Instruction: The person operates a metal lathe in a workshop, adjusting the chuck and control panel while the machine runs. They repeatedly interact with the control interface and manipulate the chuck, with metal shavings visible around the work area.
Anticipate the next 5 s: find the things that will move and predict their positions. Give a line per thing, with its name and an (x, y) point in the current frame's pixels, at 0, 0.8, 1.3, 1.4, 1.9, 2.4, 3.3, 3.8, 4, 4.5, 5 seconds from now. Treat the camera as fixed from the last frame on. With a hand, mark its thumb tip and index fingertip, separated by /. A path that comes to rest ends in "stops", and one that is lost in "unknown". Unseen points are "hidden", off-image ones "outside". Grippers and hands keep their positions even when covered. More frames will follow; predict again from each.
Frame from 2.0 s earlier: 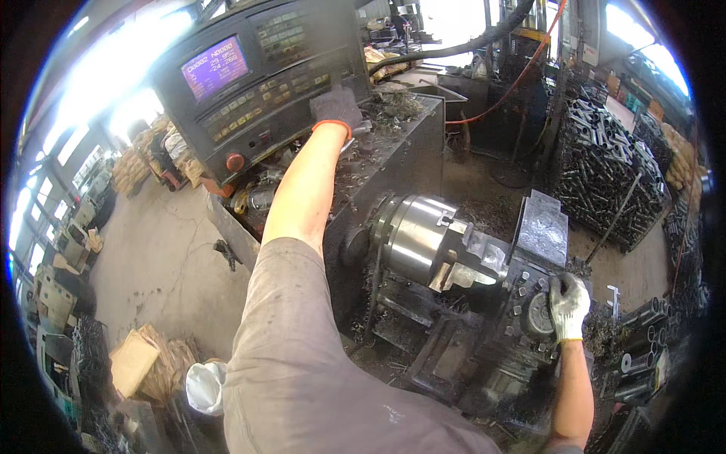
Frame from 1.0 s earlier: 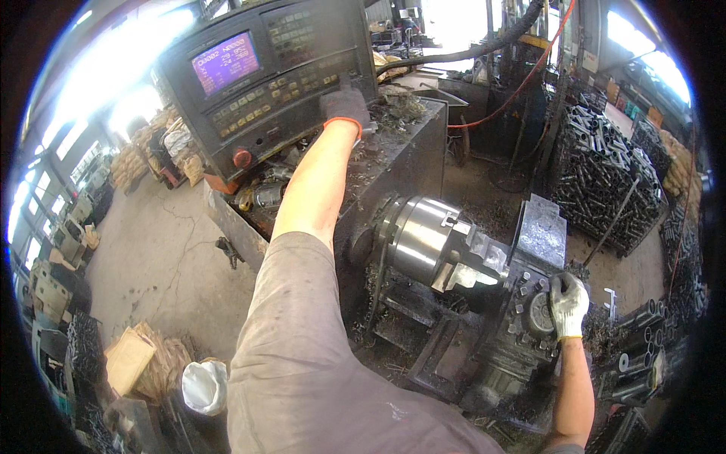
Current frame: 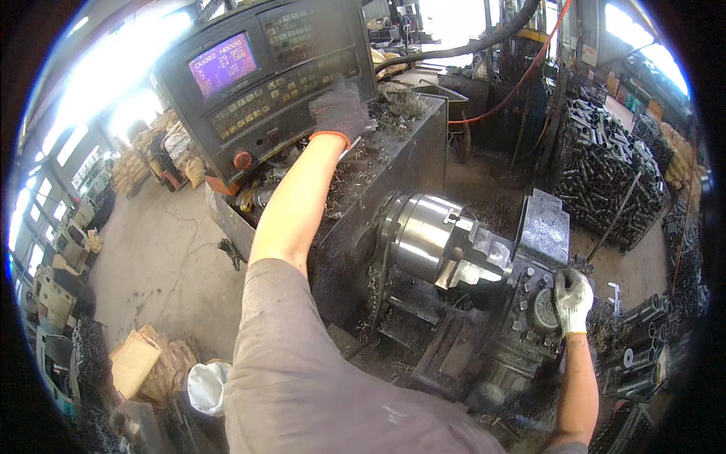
left hand: (360, 106)/(349, 88) (319, 102)/(309, 80) (323, 89)/(313, 66) (318, 95)/(308, 73) (323, 102)/(311, 74) (317, 124)/(300, 108) (319, 128)/(297, 114) (316, 127)/(293, 113) (313, 123)/(289, 111) (315, 129)/(286, 113) (303, 122)/(285, 102)
right hand: (559, 274)/(565, 274) (579, 272)/(579, 262) (566, 269)/(576, 263) (561, 271)/(568, 267) (553, 270)/(556, 274) (552, 269)/(554, 273) (556, 273)/(560, 274) (553, 269)/(557, 271) (552, 269)/(555, 273) (552, 270)/(556, 273) (557, 272)/(562, 269)

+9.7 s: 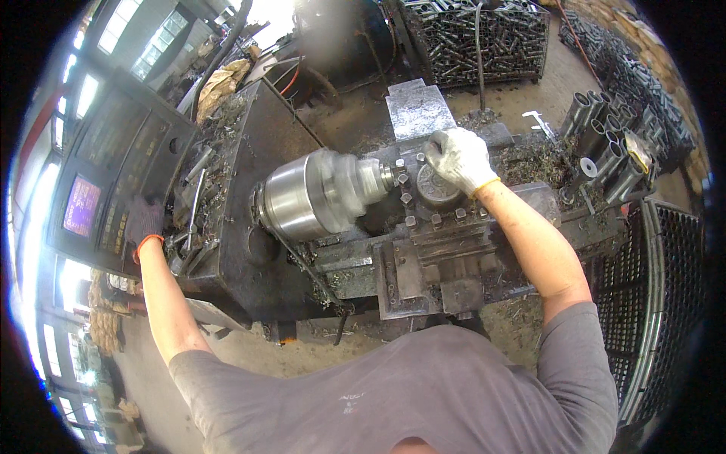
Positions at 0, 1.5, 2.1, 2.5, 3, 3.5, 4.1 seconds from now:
left hand: (156, 198)/(139, 193) (156, 199)/(141, 195) (176, 191)/(157, 193) (170, 191)/(158, 193) (165, 188)/(150, 191) (163, 190)/(147, 191) (163, 194)/(148, 195)

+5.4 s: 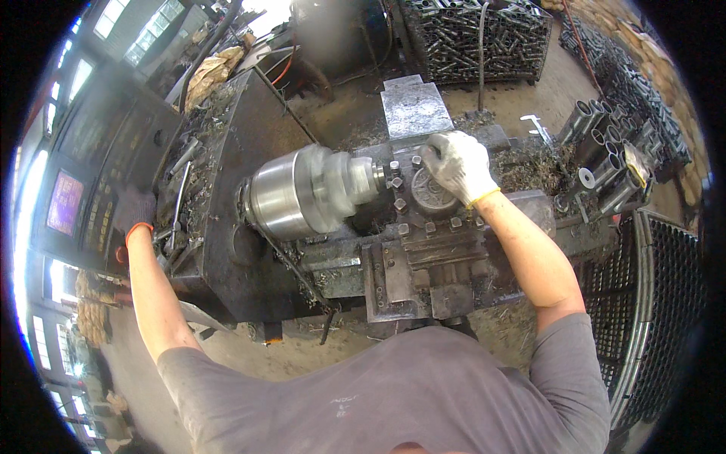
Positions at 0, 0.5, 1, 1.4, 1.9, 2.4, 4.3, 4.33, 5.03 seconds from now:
left hand: (146, 188)/(133, 189) (150, 185)/(134, 187) (151, 183)/(135, 188) (145, 193)/(135, 188) (147, 188)/(136, 189) (149, 189)/(137, 188) (222, 234)/(197, 219) stops
right hand: (423, 148)/(432, 148) (423, 149)/(434, 150) (424, 149)/(433, 148) (425, 149)/(432, 148) (425, 149)/(434, 150) (427, 149)/(435, 148) (143, 162)/(143, 154) (140, 161)/(139, 154) (121, 168)/(122, 161)

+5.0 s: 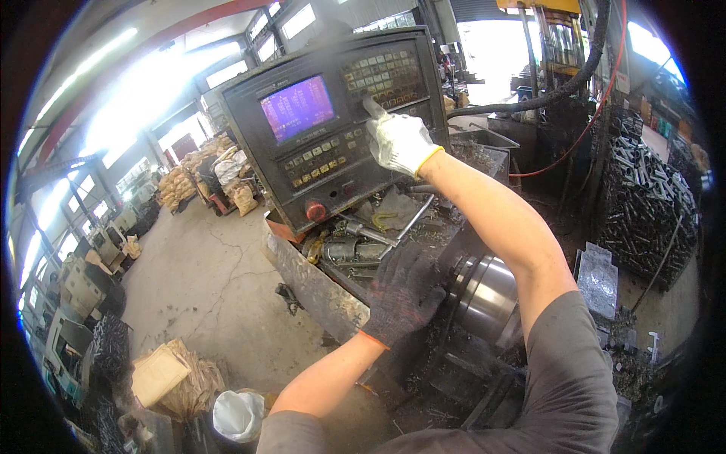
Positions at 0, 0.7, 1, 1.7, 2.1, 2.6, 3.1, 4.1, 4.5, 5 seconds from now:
left hand: (437, 290)/(429, 254) (437, 289)/(429, 256) (436, 290)/(428, 257) (436, 287)/(429, 259) (437, 288)/(429, 257) (437, 287)/(427, 258) (438, 289)/(428, 257) (438, 286)/(429, 257) (440, 286)/(429, 254) (404, 212)/(383, 184)
right hand: (376, 139)/(379, 133) (386, 115)/(387, 113) (381, 107)/(380, 104) (407, 113)/(408, 107) (417, 85)/(417, 80) (399, 135)/(394, 115) (385, 151)/(382, 142) (409, 150)/(405, 142) (471, 168)/(469, 159) (617, 330)/(625, 314)

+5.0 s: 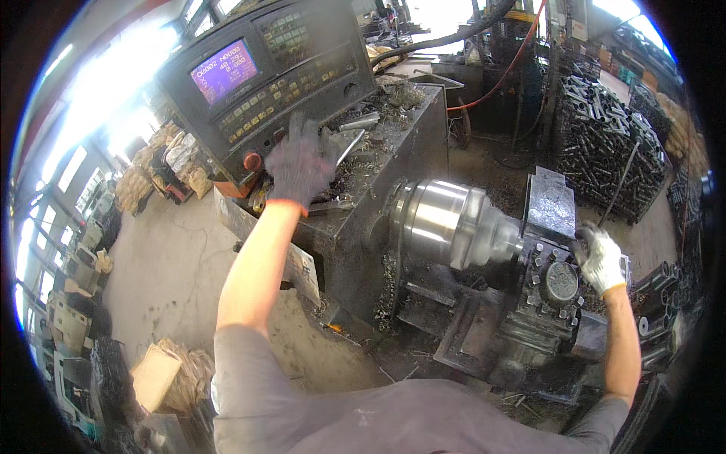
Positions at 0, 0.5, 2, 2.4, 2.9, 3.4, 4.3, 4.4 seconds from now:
left hand: (333, 148)/(311, 126) (325, 132)/(300, 110) (300, 123)/(285, 106) (300, 120)/(286, 107) (327, 131)/(301, 121) (320, 131)/(301, 115) (310, 124)/(293, 112) (309, 124)/(293, 110)
right hand: (577, 245)/(583, 229) (572, 251)/(574, 250) (567, 249)/(569, 249) (568, 249)/(569, 249) stops

